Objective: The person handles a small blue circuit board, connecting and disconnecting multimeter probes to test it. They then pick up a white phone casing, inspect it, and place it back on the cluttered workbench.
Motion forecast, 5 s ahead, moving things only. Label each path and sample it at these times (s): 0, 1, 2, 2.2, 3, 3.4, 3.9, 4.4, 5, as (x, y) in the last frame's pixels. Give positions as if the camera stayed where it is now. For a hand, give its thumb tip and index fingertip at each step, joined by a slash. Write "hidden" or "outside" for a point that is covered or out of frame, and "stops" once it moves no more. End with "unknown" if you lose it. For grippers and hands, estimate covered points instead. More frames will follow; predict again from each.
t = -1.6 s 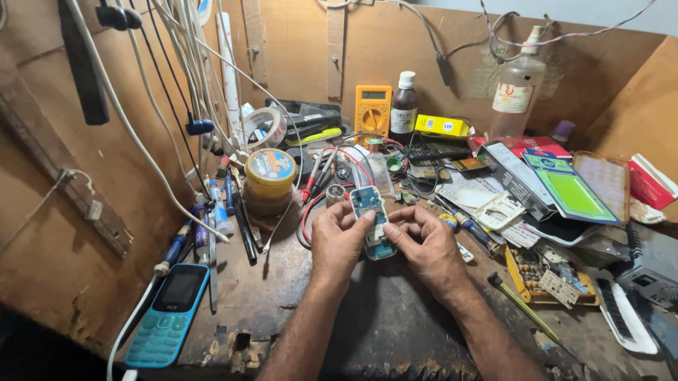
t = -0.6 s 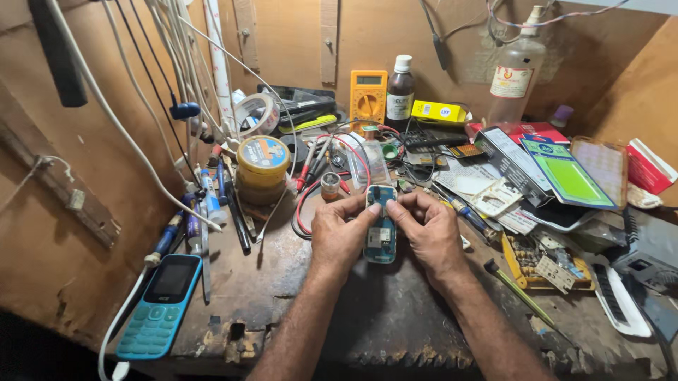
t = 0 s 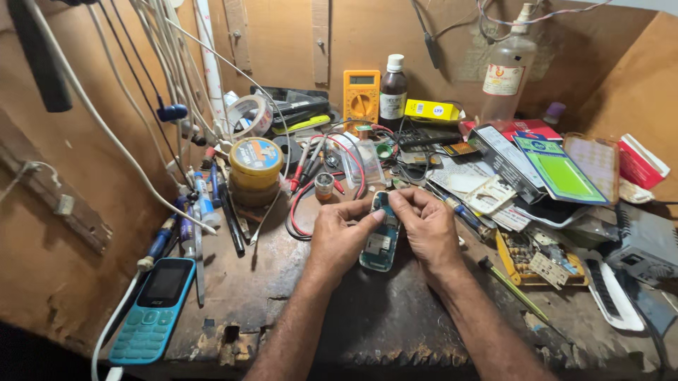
blue phone circuit board: (381, 232) (376, 222) (362, 217) (361, 218) (355, 215) (341, 194) (316, 223) stops
white phone casing: (489, 195) (489, 197) (398, 219) (393, 218) (400, 211) (401, 217) (398, 218) (382, 239) (378, 240)
small cleaning brush: (450, 233) (450, 233) (450, 233) (450, 233) hidden hidden hidden (422, 209) (427, 198)
left hand: (381, 215)/(383, 203) (379, 213)/(377, 210) (380, 204)/(365, 194) (383, 213)/(361, 194) (372, 201)/(355, 195) (354, 201)/(326, 172) (383, 208)/(354, 169) (382, 217)/(382, 206) (378, 217)/(380, 203)
right hand: (394, 196)/(386, 197) (470, 213)/(480, 207) (411, 249)/(415, 241) (408, 255)/(408, 243) (407, 214)/(392, 220) (417, 213)/(416, 206) (413, 215)/(405, 209) (417, 215)/(433, 208) (443, 206)/(438, 200)

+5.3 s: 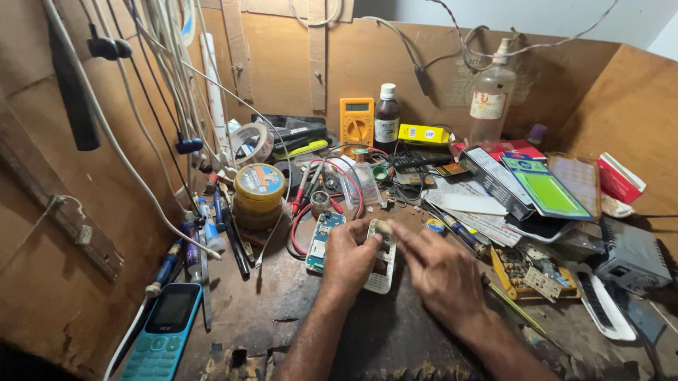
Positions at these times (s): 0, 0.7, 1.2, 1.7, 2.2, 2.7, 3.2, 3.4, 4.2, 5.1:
white phone casing: (379, 256) (378, 252) (373, 256) (372, 262) (375, 263) (370, 262) (376, 260) (375, 260) (372, 257) (410, 250)
small cleaning brush: (405, 241) (407, 233) (407, 230) (398, 245) (406, 233) (399, 242) (410, 231) (407, 231) (434, 231) (459, 223)
left hand: (377, 236)/(383, 224) (376, 234)/(379, 219) (374, 235)/(380, 221) (375, 238)/(379, 224) (374, 239)/(377, 225) (372, 236)/(374, 221) (375, 237)/(372, 222) (375, 238)/(372, 221) (371, 235)/(373, 221) (387, 225)/(390, 185)
right hand: (399, 251)/(388, 221) (406, 244)/(393, 215) (404, 245)/(390, 220) (404, 249)/(390, 223) (403, 248)/(392, 218) (401, 244)/(390, 220) (405, 242)/(393, 215) (404, 244)/(397, 214) (422, 241)/(418, 214) (452, 225)/(455, 223)

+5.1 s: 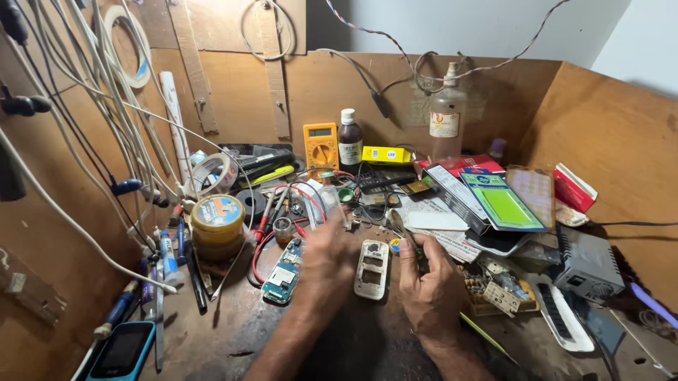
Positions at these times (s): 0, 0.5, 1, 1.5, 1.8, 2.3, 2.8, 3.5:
blue phone circuit board: (284, 272) (290, 259) (285, 266) (283, 248) (289, 242) (316, 249) (310, 244) (315, 245)
small cleaning brush: (409, 239) (407, 238) (407, 240) (405, 241) (402, 241) (395, 243) (385, 248) (339, 241)
left hand: (345, 245)/(345, 205) (325, 267)/(318, 234) (311, 266)/(306, 227) (294, 261)/(260, 226) (304, 254)/(275, 226) (328, 272)/(307, 244) (289, 248)/(303, 227) (310, 267)/(307, 227)
right hand: (404, 242)/(409, 240) (402, 241)/(408, 240) (400, 244)/(405, 242) (400, 242)/(405, 241) (395, 243)/(400, 244) (385, 246)/(395, 242) (373, 251)/(384, 245) (329, 251)/(325, 251)

